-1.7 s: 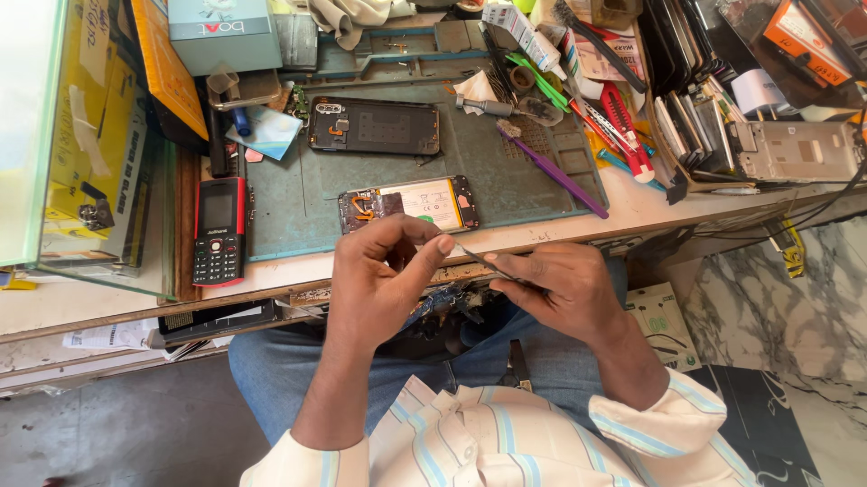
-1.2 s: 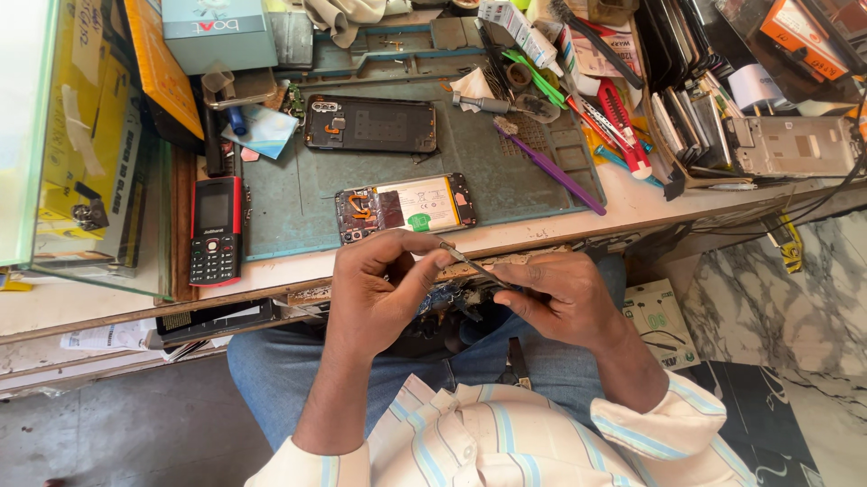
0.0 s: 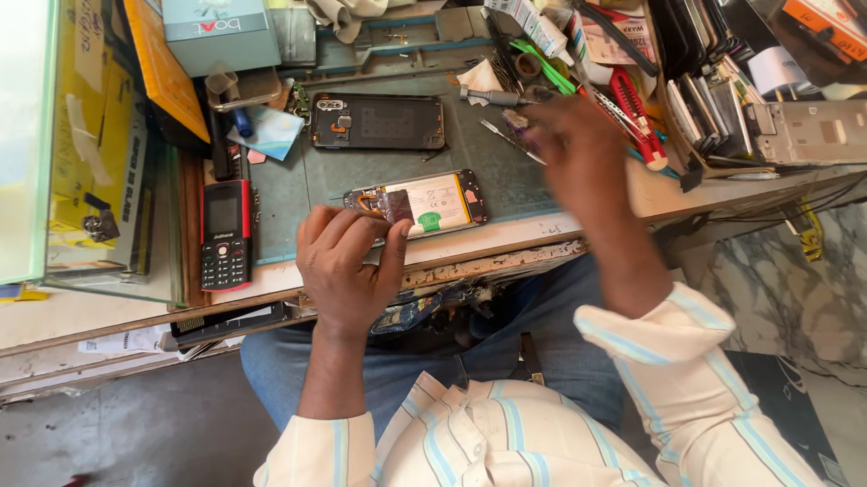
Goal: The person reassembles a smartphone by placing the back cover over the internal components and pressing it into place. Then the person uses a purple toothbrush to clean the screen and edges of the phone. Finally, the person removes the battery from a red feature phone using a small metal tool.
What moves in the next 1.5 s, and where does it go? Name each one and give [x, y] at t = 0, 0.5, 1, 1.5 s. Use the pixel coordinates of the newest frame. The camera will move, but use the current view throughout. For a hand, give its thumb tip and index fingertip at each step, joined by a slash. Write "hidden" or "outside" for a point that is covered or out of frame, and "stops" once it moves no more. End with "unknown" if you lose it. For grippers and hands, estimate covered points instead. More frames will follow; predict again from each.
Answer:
left hand: [405, 221]/[387, 234] [413, 219]/[393, 236] [413, 220]/[396, 232] [490, 264]/[479, 238]
right hand: [536, 133]/[534, 114] [613, 104]/[609, 88] [618, 122]/[624, 116] [540, 261]/[523, 241]

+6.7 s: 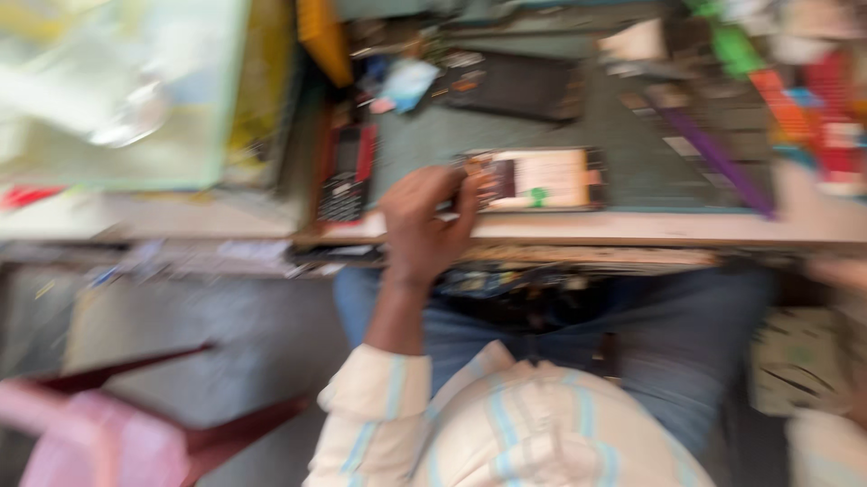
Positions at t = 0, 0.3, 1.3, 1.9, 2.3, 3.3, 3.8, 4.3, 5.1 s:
purple toothbrush: [714, 156] [714, 156] hidden hidden hidden [727, 145] [731, 138] [746, 142] [776, 151]
thin metal blade tool: [675, 143] [675, 143] [675, 143] [675, 143] [675, 143] [675, 143] [669, 127] [664, 112] hidden
left hand: [472, 174]/[465, 182] [516, 208]/[517, 202] unknown
right hand: [752, 229]/[757, 218] [610, 234]/[603, 217] unknown

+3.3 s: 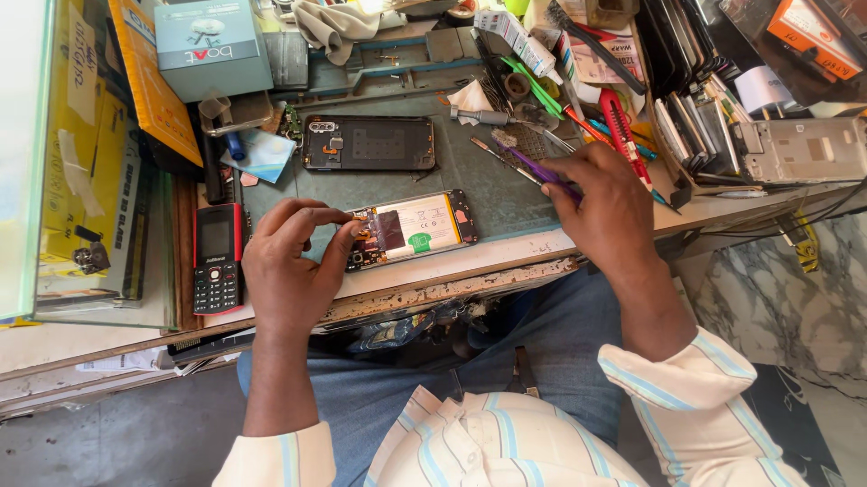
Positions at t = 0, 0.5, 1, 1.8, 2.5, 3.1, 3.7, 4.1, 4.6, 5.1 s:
smartphone body: [409, 229] [409, 229] [409, 229] [409, 229] [409, 229] [409, 229] [409, 229] [410, 214] stops
black phone back cover: [368, 143] [368, 143] [368, 143] [371, 140] [399, 170] [394, 186] [423, 151] [431, 129] [413, 143] [406, 145]
purple toothbrush: [545, 173] [544, 168] [553, 171] [571, 178] stops
thin metal blade tool: [513, 165] [501, 160] [489, 156] hidden hidden hidden hidden hidden hidden hidden
left hand: [355, 224]/[341, 216] [351, 224]/[344, 221] [336, 220]/[329, 224] [378, 238]/[334, 185] [344, 215]/[294, 161] [344, 219]/[321, 183] [389, 285]/[313, 160] [374, 254]/[328, 172] [379, 259]/[330, 172] [370, 247]/[323, 168]
right hand: [543, 189]/[546, 164] [535, 171]/[545, 165] [511, 167]/[513, 154] [400, 174]/[395, 107] [439, 208]/[432, 132] [445, 217]/[428, 148] [474, 155]/[459, 127] [473, 131]/[463, 107] [452, 139]/[438, 113] [453, 143]/[442, 120]

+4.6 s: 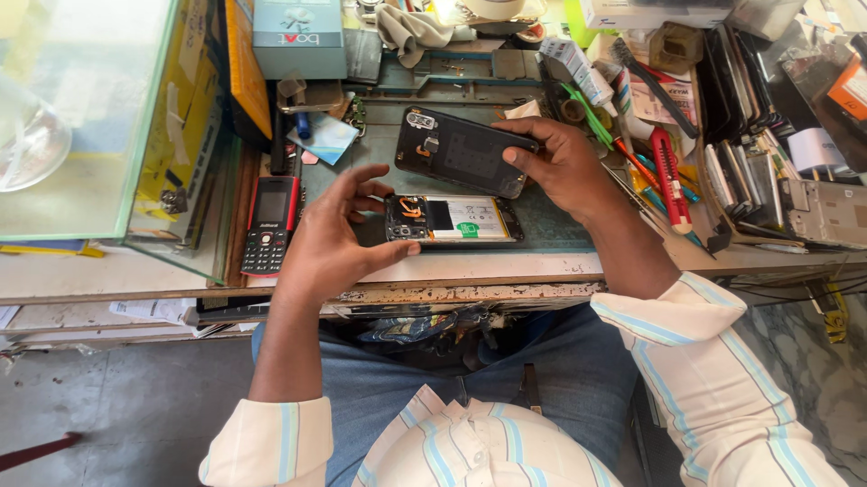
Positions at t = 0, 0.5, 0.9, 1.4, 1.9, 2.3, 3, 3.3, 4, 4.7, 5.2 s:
smartphone body: [452, 219] [450, 215] [448, 214] [445, 217] [446, 214] [452, 183] [456, 176] [456, 176] [459, 182] [468, 197] [457, 183]
black phone back cover: [465, 153] [459, 153] [454, 168] [452, 164] [451, 186] [450, 173] [456, 165] [456, 166] [458, 173] [469, 190] hidden
left hand: [417, 256]/[385, 168] [411, 243]/[378, 163] [408, 235]/[359, 154] [407, 245]/[358, 143] [406, 234]/[384, 157] [415, 181]/[397, 148] [405, 161]/[401, 141] [407, 167]/[401, 148] [425, 177]/[427, 163] [454, 198]/[459, 180] [433, 177]/[430, 158]
right hand: [503, 155]/[493, 129] [503, 159]/[497, 136] [496, 172]/[491, 149] [499, 175]/[492, 153] [499, 202]/[489, 180] [514, 194]/[492, 168] [504, 190]/[498, 165] [504, 190]/[501, 166] [502, 187]/[500, 167] [480, 209]/[477, 182] [502, 195]/[500, 188]

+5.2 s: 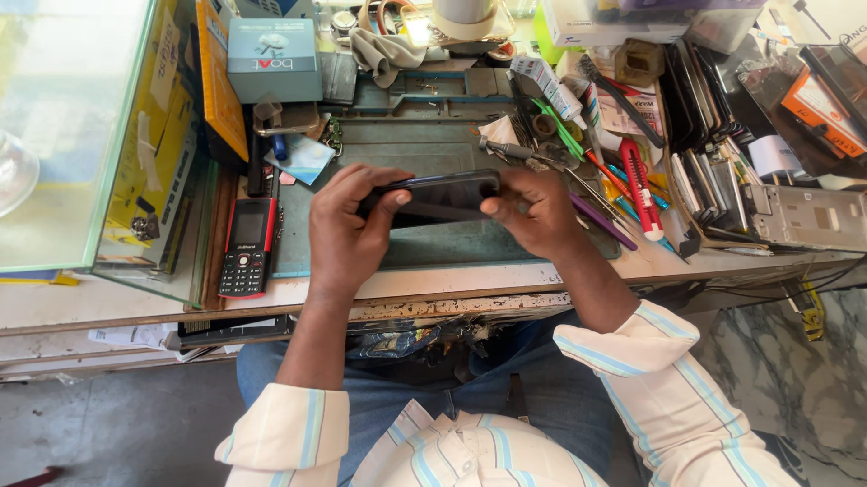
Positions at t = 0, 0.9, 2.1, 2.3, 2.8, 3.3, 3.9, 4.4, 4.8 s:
smartphone body: [433, 199] [456, 193] [406, 182] [408, 190] [424, 217] [436, 235] [380, 193] [368, 187] [356, 174]
left hand: [410, 194]/[405, 176] [428, 204]/[428, 193] [412, 213]/[408, 168] [409, 216]/[412, 178] [413, 239]/[423, 189] [426, 251]/[429, 224] [367, 200]/[384, 182] [345, 190]/[373, 190] [338, 189]/[370, 196]
right hand: [479, 208]/[478, 201] [500, 181]/[496, 214] [421, 227]/[473, 243] [413, 199]/[453, 229] [434, 165]/[476, 205] [436, 174]/[480, 208] [382, 294]/[426, 285] [375, 277]/[418, 276] [381, 253]/[410, 258]

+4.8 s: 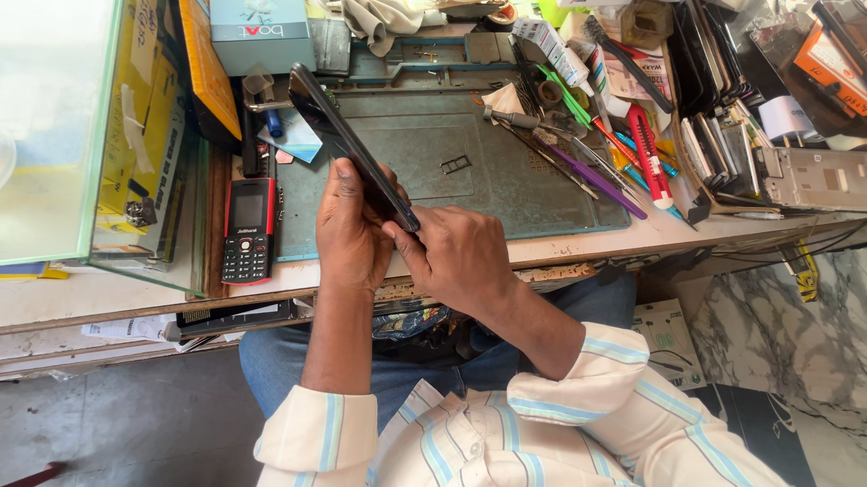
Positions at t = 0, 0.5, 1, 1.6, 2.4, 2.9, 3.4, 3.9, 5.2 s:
smartphone body: [355, 149] [351, 146] [368, 142] [381, 142] [393, 146] [396, 147] [399, 147] [402, 151] [470, 187]
black SIM tray: [455, 164] [456, 164] [453, 164] [455, 164] [460, 195] [459, 199] [461, 201] [453, 206] hidden
left hand: [337, 165]/[370, 172] [375, 164]/[368, 168] [380, 152]/[381, 161] [404, 154]/[395, 149] [412, 164]/[396, 143] [414, 164]/[395, 150] [417, 165]/[396, 158] [419, 167]/[398, 162] [466, 211]/[443, 169]
right hand: [385, 231]/[414, 235] [456, 172]/[459, 155] [458, 174]/[468, 160] [461, 167]/[475, 159] [474, 195]/[473, 186] [471, 200]/[470, 192] [481, 191]/[467, 186] [461, 203]/[455, 197] [496, 171]/[490, 149]

